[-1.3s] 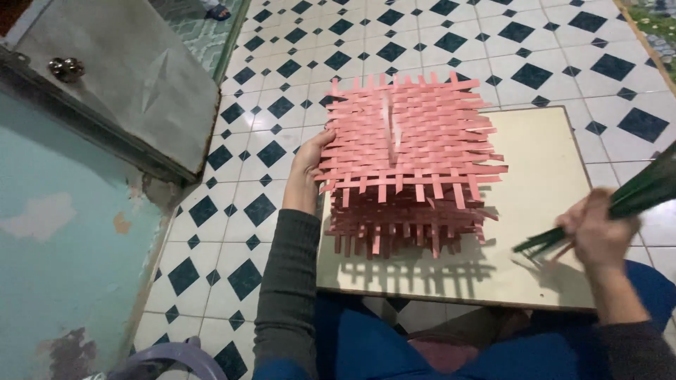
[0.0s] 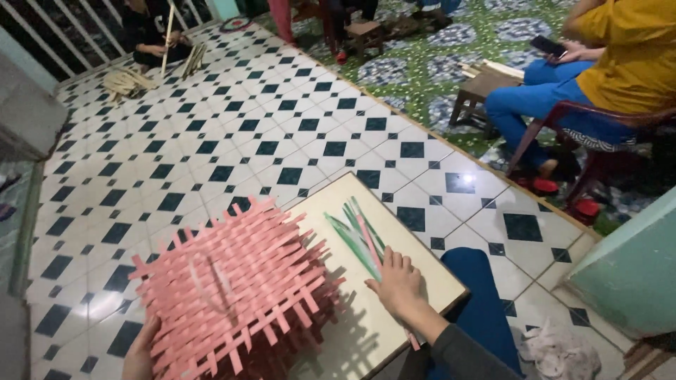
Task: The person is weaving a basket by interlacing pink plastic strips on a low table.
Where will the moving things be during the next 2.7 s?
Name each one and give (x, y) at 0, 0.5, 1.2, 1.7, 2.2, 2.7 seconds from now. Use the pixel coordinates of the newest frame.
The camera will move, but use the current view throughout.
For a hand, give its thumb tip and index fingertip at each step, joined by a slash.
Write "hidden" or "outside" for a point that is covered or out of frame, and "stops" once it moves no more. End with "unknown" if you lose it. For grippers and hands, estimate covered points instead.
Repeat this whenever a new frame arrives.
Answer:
stack of pink woven panels: hidden (228, 294) (242, 284) (233, 275) (256, 252) (257, 246)
bundle of green, white and pink plastic strips: (372, 259) (364, 257) (267, 373) stops
right hand: (364, 280)/(389, 246) (356, 278)/(384, 241) (316, 268)/(318, 265) (298, 254)/(294, 256) (306, 225)/(305, 226) (332, 213)/(320, 206)

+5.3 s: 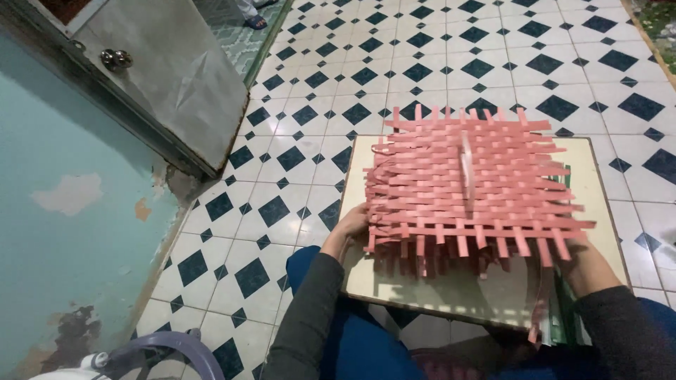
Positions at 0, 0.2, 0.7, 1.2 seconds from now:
stack of pink woven panels: (465, 190) (473, 194) (464, 196) (441, 178)
left hand: (382, 219)/(384, 205) (357, 203)/(354, 195) (413, 166)/(401, 169) (375, 141)/(374, 143)
right hand: (631, 262)/(631, 270) (603, 259)/(603, 266) (504, 202)/(504, 207) (508, 207)/(506, 211)

